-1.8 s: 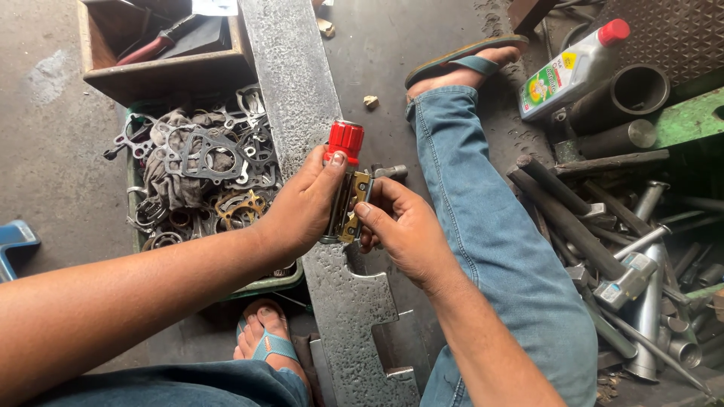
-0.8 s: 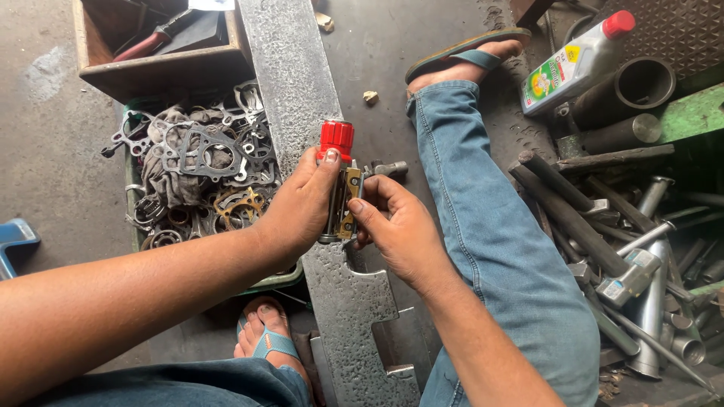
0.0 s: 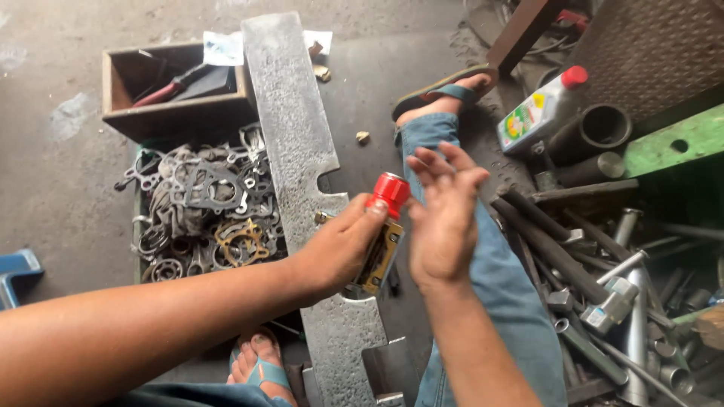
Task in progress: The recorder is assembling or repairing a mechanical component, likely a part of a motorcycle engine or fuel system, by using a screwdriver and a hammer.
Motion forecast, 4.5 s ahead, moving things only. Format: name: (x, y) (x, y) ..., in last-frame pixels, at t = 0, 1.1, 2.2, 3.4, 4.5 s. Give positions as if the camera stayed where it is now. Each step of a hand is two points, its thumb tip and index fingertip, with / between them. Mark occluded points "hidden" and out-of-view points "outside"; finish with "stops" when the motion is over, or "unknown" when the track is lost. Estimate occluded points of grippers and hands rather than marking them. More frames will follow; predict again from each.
cylindrical metal tool with red cap: (376, 232) (403, 233) (282, 165) (302, 150) (324, 193)
ball-peen hammer: (393, 277) (393, 277) (402, 198) (369, 250) (394, 220)
brass honing stone holder: (381, 258) hidden (305, 177) (322, 172) (335, 216)
left hand: (378, 206)/(391, 216) (391, 212)/(408, 220) (270, 128)/(295, 140) (287, 111)/(309, 120) (332, 156)/(351, 161)
right hand: (486, 174)/(444, 148) (419, 249)/(443, 177) (366, 215)/(377, 200) (349, 247)/(345, 245) (389, 213)/(375, 220)

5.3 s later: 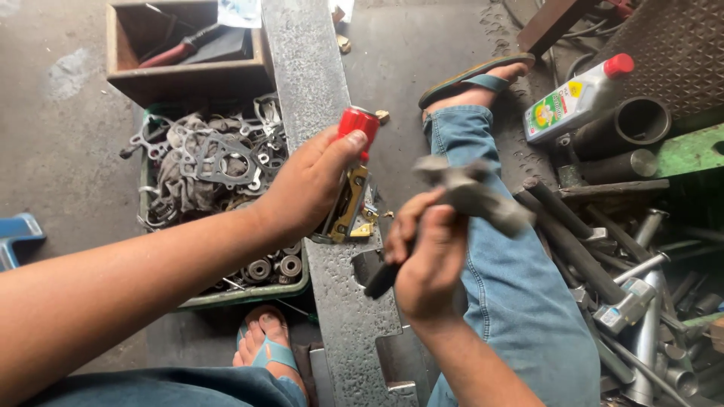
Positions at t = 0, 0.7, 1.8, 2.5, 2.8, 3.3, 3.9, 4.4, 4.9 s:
cylindrical metal tool with red cap: (343, 176) (298, 144) (324, 180) (314, 171) (289, 154) (287, 157) (287, 162) (325, 190) (315, 207)
ball-peen hammer: (439, 213) (368, 243) (412, 209) (403, 221) (364, 251) (360, 247) (384, 235) (394, 213) (419, 194)
brass honing stone holder: (348, 203) (317, 163) (330, 204) (323, 191) (303, 172) (301, 176) (298, 182) (330, 214) (301, 217)
left hand: (357, 139)/(370, 152) (286, 98)/(311, 116) (326, 138)/(339, 162) (316, 130)/(331, 156) (277, 111)/(300, 133) (276, 116)/(298, 137) (278, 123)/(296, 142) (330, 153)/(342, 166) (313, 155)/(345, 188)
right hand: (444, 208)/(418, 210) (365, 237)/(351, 247) (407, 200)/(389, 211) (395, 215)/(376, 223) (357, 244)/(341, 260) (360, 236)/(344, 246) (375, 219)/(357, 240) (382, 204)/(368, 214) (402, 187)/(406, 181)

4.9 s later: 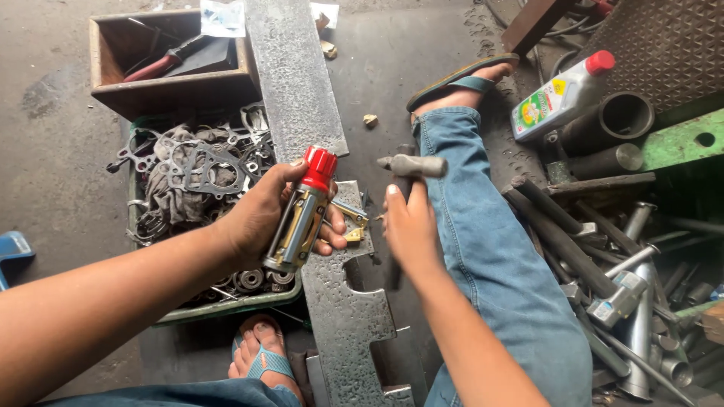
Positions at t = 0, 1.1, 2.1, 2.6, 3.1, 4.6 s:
cylindrical metal tool with red cap: (301, 211) (301, 209) (310, 211) (314, 213) (311, 212) (290, 201)
ball-peen hammer: (403, 194) (384, 211) stops
brass honing stone holder: (353, 235) (331, 229) (328, 230) (331, 228) (331, 230) hidden
brass honing stone holder: (351, 211) (351, 211) hidden hidden hidden (327, 212)
left hand: (297, 159)/(331, 192) (287, 156)/(320, 192) (299, 166)/(323, 180) (304, 168)/(326, 185) (302, 168)/(326, 184) (282, 161)/(302, 175)
right hand: (390, 188)/(395, 181) (331, 243)/(335, 224) (338, 219)/(331, 215) (345, 216)/(335, 212) (343, 218)/(333, 214) (342, 212)/(337, 208)

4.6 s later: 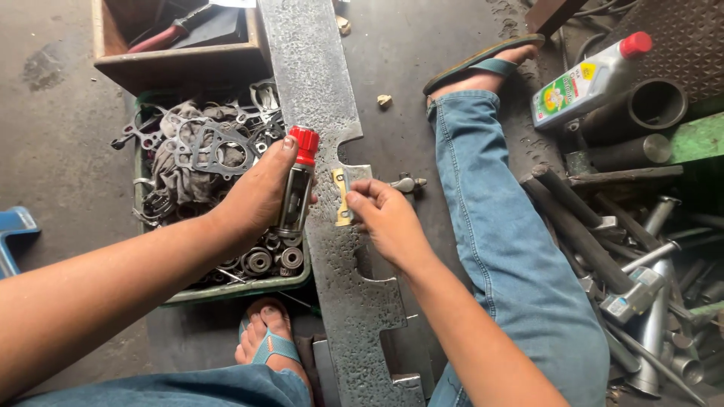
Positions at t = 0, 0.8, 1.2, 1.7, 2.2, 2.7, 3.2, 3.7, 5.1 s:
cylindrical metal tool with red cap: (297, 183) (312, 190) (312, 190) (318, 197) (315, 199) (328, 231) (340, 228) (341, 228) (359, 194)
brass honing stone holder: (342, 197) (330, 208) (329, 210) (323, 217) (309, 213) hidden hidden hidden hidden
left hand: (290, 141)/(311, 157) (307, 149)/(324, 158) (309, 148)/(328, 161) (320, 157)/(329, 171) (319, 228)/(317, 177) (305, 234)/(315, 221) (322, 223)/(320, 212) (328, 235)/(323, 222) (348, 211)/(352, 183)
right hand: (350, 197)/(345, 193) (335, 212)/(336, 199) (335, 211)/(335, 200) (345, 197)/(343, 205) (353, 202)/(348, 151) (321, 260)/(336, 246) (326, 255)/(337, 244) (349, 233)/(351, 226) (375, 213)/(373, 175)

